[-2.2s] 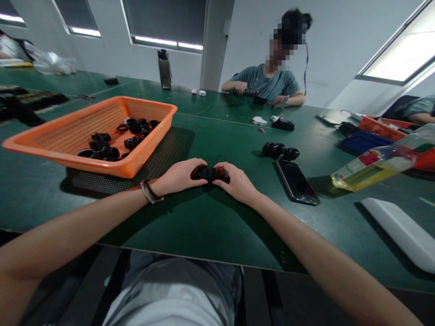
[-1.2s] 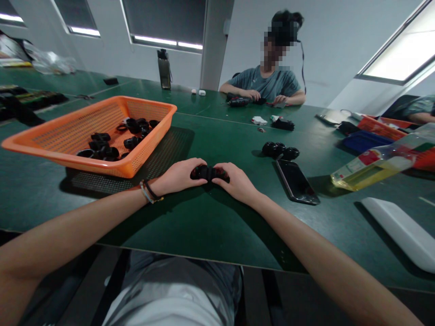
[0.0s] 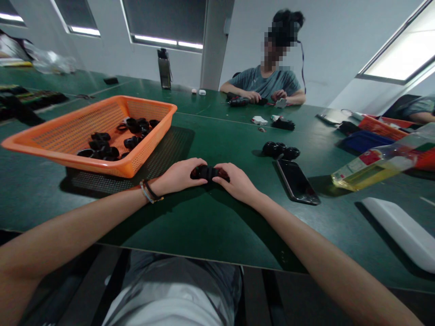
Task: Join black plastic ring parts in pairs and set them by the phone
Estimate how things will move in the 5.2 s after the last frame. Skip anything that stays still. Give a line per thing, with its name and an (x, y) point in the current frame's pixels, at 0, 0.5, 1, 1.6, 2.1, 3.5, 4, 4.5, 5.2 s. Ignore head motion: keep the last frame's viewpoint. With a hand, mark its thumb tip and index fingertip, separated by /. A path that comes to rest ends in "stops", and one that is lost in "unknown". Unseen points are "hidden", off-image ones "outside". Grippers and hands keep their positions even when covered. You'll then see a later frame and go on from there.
left hand: (206, 181)/(206, 169) (206, 182)/(207, 168) (210, 178)/(209, 171) (212, 181)/(211, 167) (211, 184)/(209, 168) (213, 181)/(210, 163) (213, 186)/(212, 172) stops

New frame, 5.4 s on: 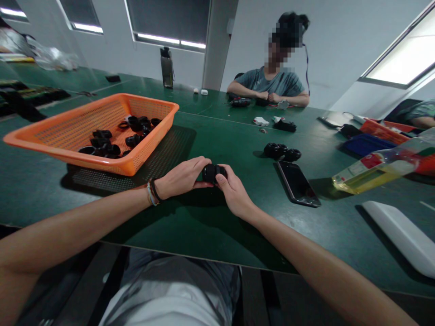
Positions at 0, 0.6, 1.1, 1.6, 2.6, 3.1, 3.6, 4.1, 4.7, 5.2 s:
left hand: (213, 185)/(211, 169) (212, 185)/(210, 169) (218, 173)/(209, 177) (217, 176)/(211, 177) (219, 181)/(213, 171) (217, 184)/(213, 169) (215, 187)/(212, 170) (214, 187)/(213, 171) (217, 173)/(211, 179) (220, 176)/(210, 180)

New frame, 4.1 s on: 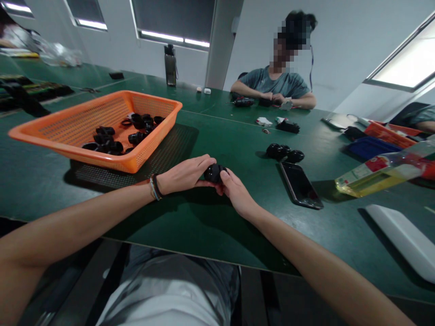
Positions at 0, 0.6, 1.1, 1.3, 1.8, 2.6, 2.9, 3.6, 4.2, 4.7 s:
left hand: (216, 186)/(215, 170) (220, 172)/(213, 178) (222, 175)/(212, 179) (222, 178)/(217, 174) (222, 183)/(218, 169) (220, 179)/(216, 169) (217, 167)/(214, 174) (222, 172)/(214, 175) (222, 177)/(218, 170) (219, 175)/(218, 168)
right hand: (220, 169)/(215, 178) (220, 176)/(217, 164) (219, 178)/(218, 165) (220, 179)/(219, 165) (221, 177)/(220, 166) (221, 169)/(216, 170) (219, 174)/(217, 163) (220, 172)/(219, 165) (220, 170)/(217, 169) (221, 168)/(216, 168)

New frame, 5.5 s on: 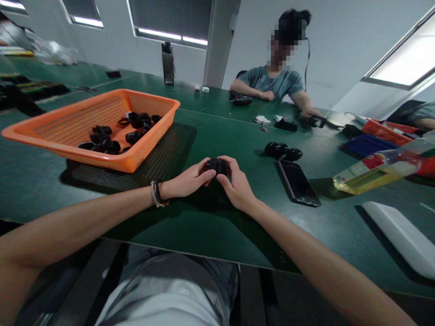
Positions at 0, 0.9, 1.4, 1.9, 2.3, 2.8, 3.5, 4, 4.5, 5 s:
black plastic ring pair: (217, 167) (217, 167) (217, 167) (216, 168) (216, 166) (217, 167) (217, 166) (217, 167) (218, 175) (218, 177)
left hand: (217, 170)/(210, 176) (217, 171)/(211, 176) (218, 173)/(215, 169) (217, 178)/(215, 168) (217, 174)/(215, 169) (219, 173)/(215, 171) (219, 167)/(216, 170) (219, 171)/(216, 173) (222, 184)/(219, 176) (219, 190)/(218, 174)
right hand: (216, 175)/(215, 161) (216, 173)/(215, 162) (218, 171)/(216, 163) (218, 169)/(215, 167) (218, 168)/(215, 164) (220, 166)/(216, 167) (220, 166)/(217, 163) (220, 166)/(217, 165) (229, 166)/(224, 173) (230, 167)/(225, 176)

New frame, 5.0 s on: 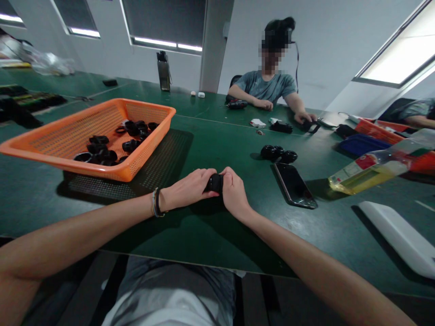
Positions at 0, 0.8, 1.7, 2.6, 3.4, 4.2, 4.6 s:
black plastic ring pair: (215, 183) (213, 178) (218, 174) (219, 161) (239, 155) (315, 155) (306, 159)
left hand: (217, 195)/(215, 179) (208, 159)/(210, 183) (214, 163)/(212, 173) (215, 158)/(213, 154) (218, 164)/(218, 161) (222, 173)/(220, 171) (222, 173)/(220, 171)
right hand: (227, 173)/(222, 182) (222, 169)/(218, 174) (225, 167)/(221, 175) (218, 163)/(221, 162) (231, 159)/(239, 148) (303, 155)/(318, 151) (299, 161)/(312, 154)

